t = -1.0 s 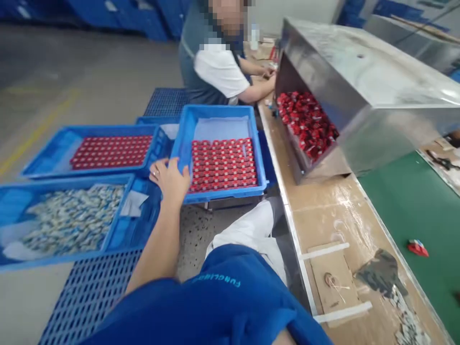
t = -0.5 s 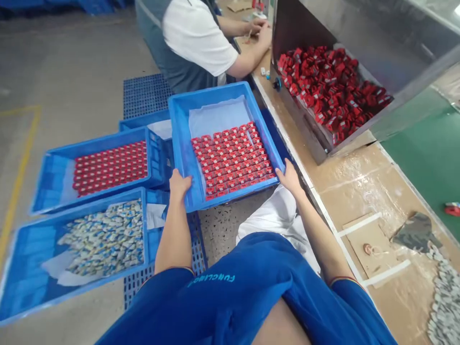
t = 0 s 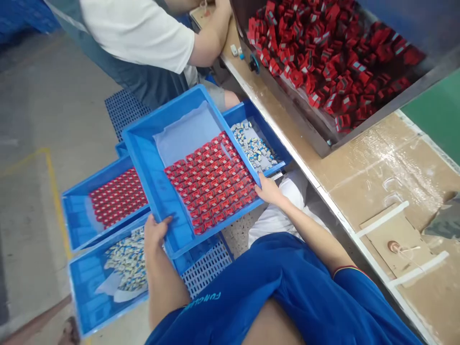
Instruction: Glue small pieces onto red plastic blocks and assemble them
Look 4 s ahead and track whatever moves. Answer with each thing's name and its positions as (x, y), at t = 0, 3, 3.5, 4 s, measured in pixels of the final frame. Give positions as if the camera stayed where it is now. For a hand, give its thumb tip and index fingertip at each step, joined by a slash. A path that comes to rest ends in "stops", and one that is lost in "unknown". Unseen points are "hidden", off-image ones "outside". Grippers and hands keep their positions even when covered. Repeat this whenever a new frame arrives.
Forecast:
blue tray with rows of red blocks: (193, 171) (179, 192) stops
handful of small white-and-blue pieces: hidden (258, 157) (255, 156) (245, 142)
left hand: (172, 218)/(167, 211) (256, 156)/(250, 157) unknown

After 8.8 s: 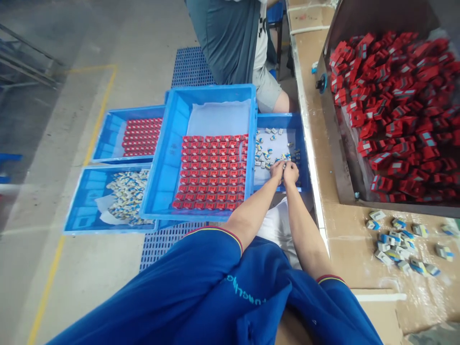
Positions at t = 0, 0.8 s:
handful of small white-and-blue pieces: (285, 168) (362, 243)
right hand: (283, 162)/(286, 163) (384, 271)/(378, 244)

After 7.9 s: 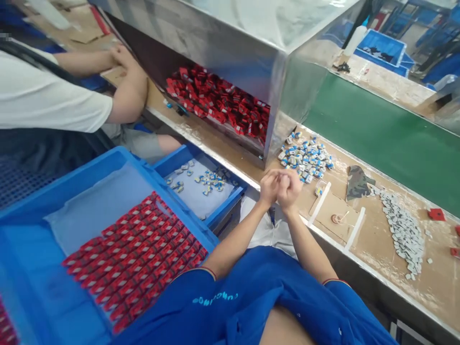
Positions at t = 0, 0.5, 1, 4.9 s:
left hand: (280, 173)/(283, 173) (211, 169)/(202, 164) (185, 163)/(181, 166) (220, 184)/(221, 187)
right hand: (283, 174)/(277, 172) (234, 194)/(229, 192) (236, 202)/(226, 194) (216, 184)/(221, 183)

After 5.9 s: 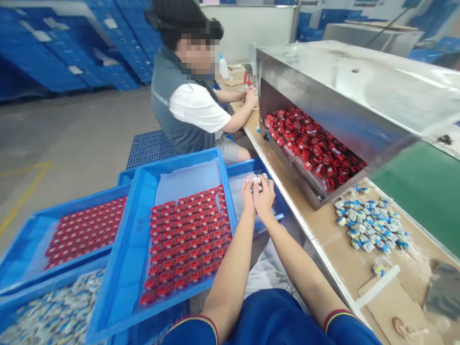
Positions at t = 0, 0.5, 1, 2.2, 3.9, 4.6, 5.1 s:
handful of small white-and-blue pieces: (257, 183) (353, 234) (380, 221) hidden hidden hidden hidden
handful of small white-and-blue pieces: hidden (262, 200) (262, 200) (262, 200) (267, 211) (262, 215) (263, 214)
left hand: (251, 180)/(253, 174) (353, 226)/(350, 216) (389, 217)/(391, 214) (259, 178)/(253, 172) (273, 202)/(270, 202) (251, 213)/(243, 209) (258, 209)/(253, 208)
right hand: (257, 182)/(258, 176) (361, 240)/(363, 228) (396, 226)/(392, 218) (310, 220)/(307, 220) (285, 217)/(281, 218) (265, 207)/(268, 203) (264, 211)/(267, 208)

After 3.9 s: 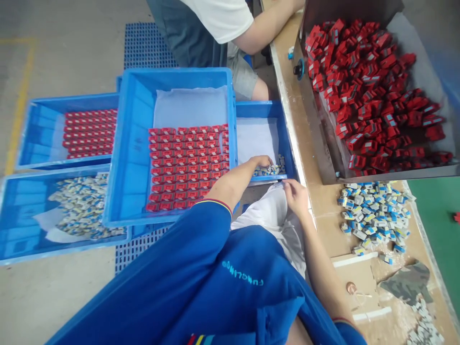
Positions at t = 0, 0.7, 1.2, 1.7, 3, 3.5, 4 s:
left hand: (277, 161)/(274, 160) (251, 165)/(244, 158) (260, 163)/(255, 160) unknown
right hand: (286, 182)/(282, 181) (267, 163)/(272, 160) (265, 166)/(269, 164) (263, 165)/(266, 164) unknown

